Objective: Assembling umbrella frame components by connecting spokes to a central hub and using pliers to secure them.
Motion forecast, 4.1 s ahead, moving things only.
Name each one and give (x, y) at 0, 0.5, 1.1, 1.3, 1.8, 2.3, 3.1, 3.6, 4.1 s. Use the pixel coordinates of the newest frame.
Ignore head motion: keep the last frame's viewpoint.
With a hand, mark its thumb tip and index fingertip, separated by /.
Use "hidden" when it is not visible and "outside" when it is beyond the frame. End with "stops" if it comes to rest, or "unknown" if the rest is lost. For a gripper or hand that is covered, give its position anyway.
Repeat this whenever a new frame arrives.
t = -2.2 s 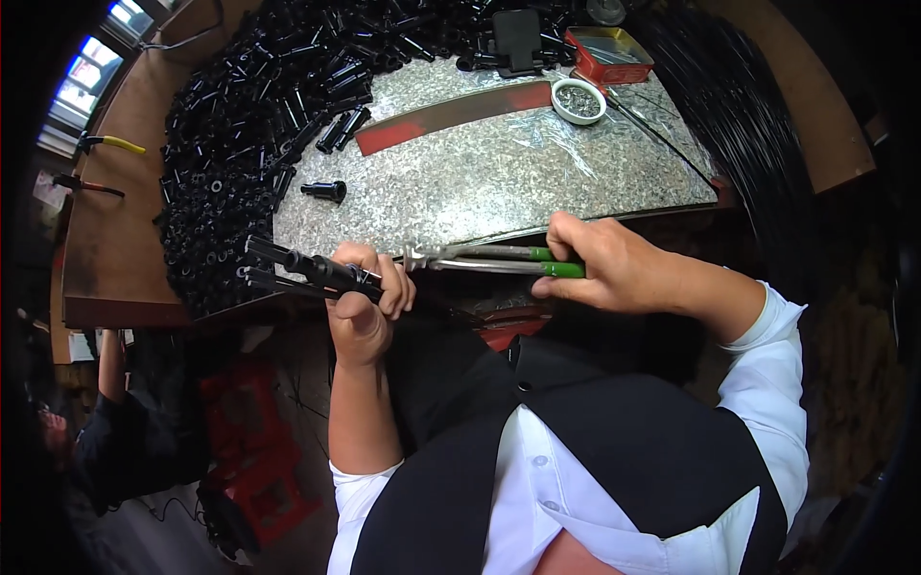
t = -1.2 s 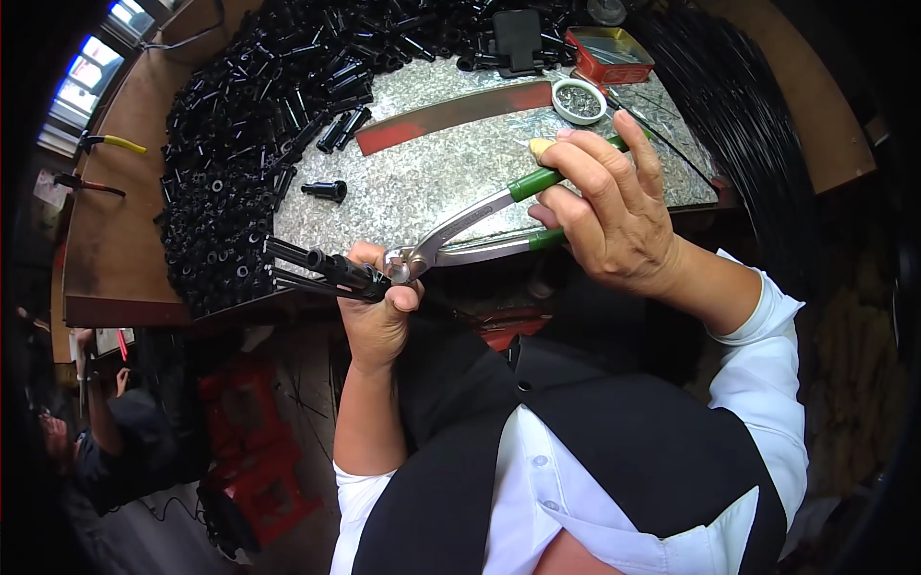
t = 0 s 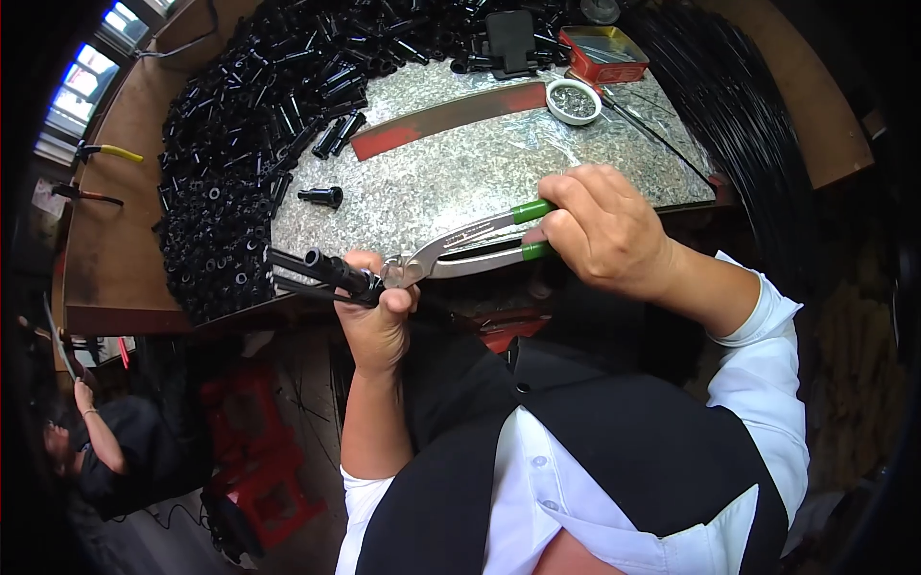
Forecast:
left hand: (398, 298)/(379, 273) (432, 364)/(424, 285) (421, 336)/(419, 267) (414, 333)/(418, 265) (454, 316)/(436, 255) (446, 307)/(423, 263) (463, 319)/(424, 255) (450, 292)/(404, 241) (471, 295)/(431, 246)
right hand: (548, 232)/(558, 223) (580, 378)/(557, 357) (556, 347)/(556, 306) (552, 295)/(552, 278) (568, 260)/(525, 224) (536, 284)/(518, 265) (578, 111)/(582, 100) (568, 102)/(569, 95) (456, 263)/(456, 249)

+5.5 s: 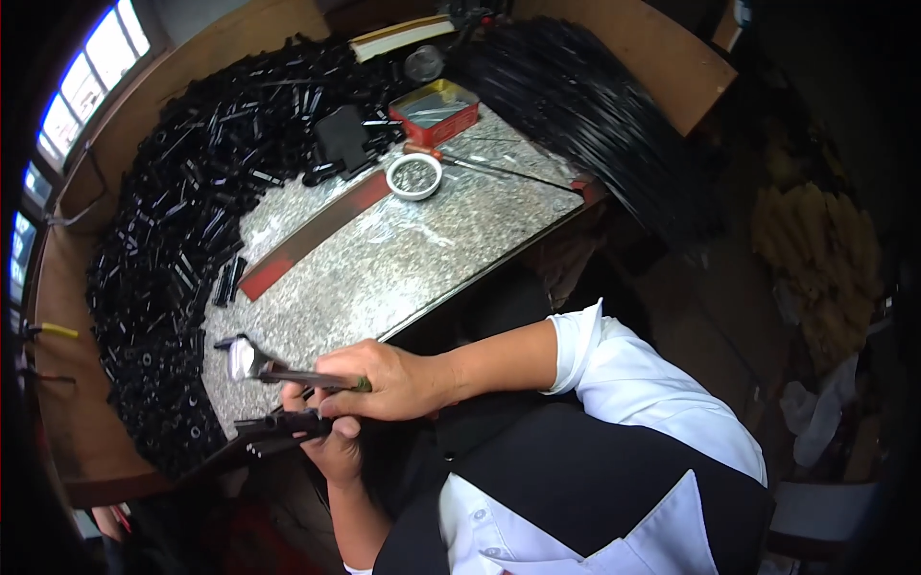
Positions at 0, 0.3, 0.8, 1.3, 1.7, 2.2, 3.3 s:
left hand: (350, 433)/(301, 371) (363, 429)/(325, 371) (357, 435)/(309, 372) (338, 461)/(306, 380) (330, 464)/(324, 402) (348, 458)/(339, 400) (360, 414)/(341, 404)
right hand: (330, 414)/(330, 401) (339, 408)/(338, 394) (338, 415)/(336, 405) (355, 429)/(348, 394) (425, 380)/(354, 367) (410, 367)/(349, 362) (427, 379)/(368, 369)

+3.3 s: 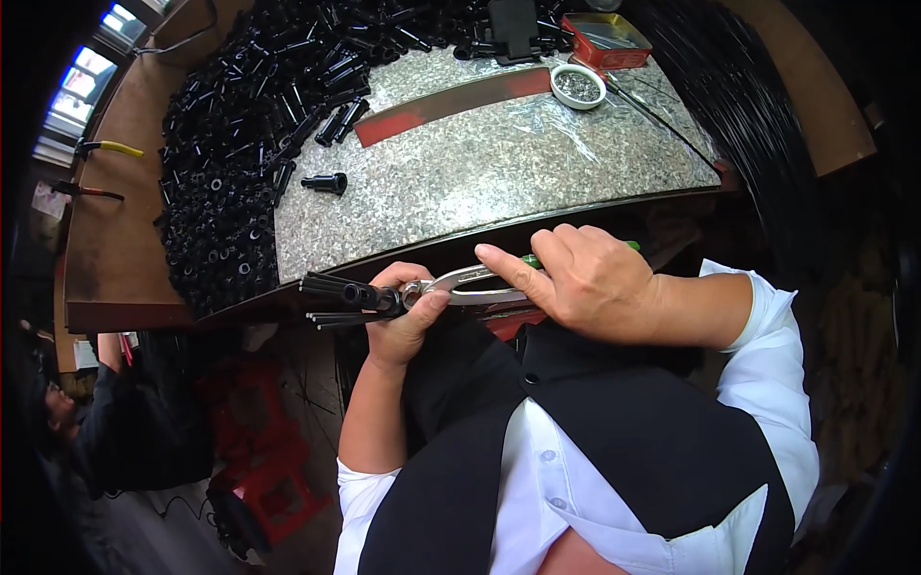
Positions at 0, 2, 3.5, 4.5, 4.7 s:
left hand: (446, 296)/(428, 279) (326, 149)/(310, 120) (275, 205)/(320, 118) (323, 231)/(325, 233) (317, 230)/(319, 235)
right hand: (539, 281)/(487, 245) (464, 316)/(488, 297) (486, 156)/(462, 160) (511, 144)/(473, 159) (513, 143)/(475, 158)

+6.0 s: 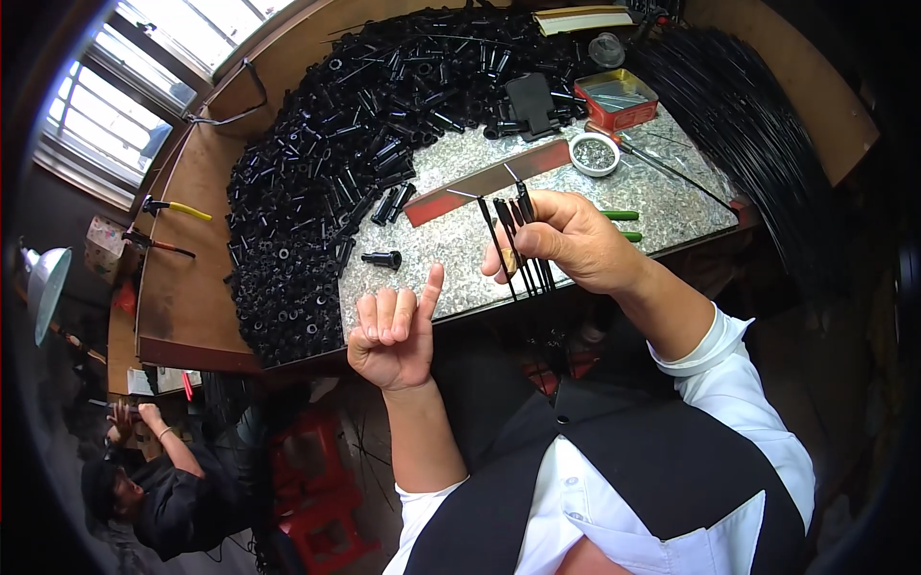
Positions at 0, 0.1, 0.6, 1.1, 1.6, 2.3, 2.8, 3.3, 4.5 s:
small black ring-shaped hub: hidden hidden hidden hidden hidden hidden hidden (334, 210) (435, 221)
left hand: (373, 329)/(371, 339) (371, 330)/(370, 342) (367, 328)/(360, 335) (395, 309)/(388, 285) (482, 234)/(489, 229) (473, 217)/(477, 206) (329, 230)/(326, 226) (342, 217)/(335, 210) (441, 245)/(433, 202)

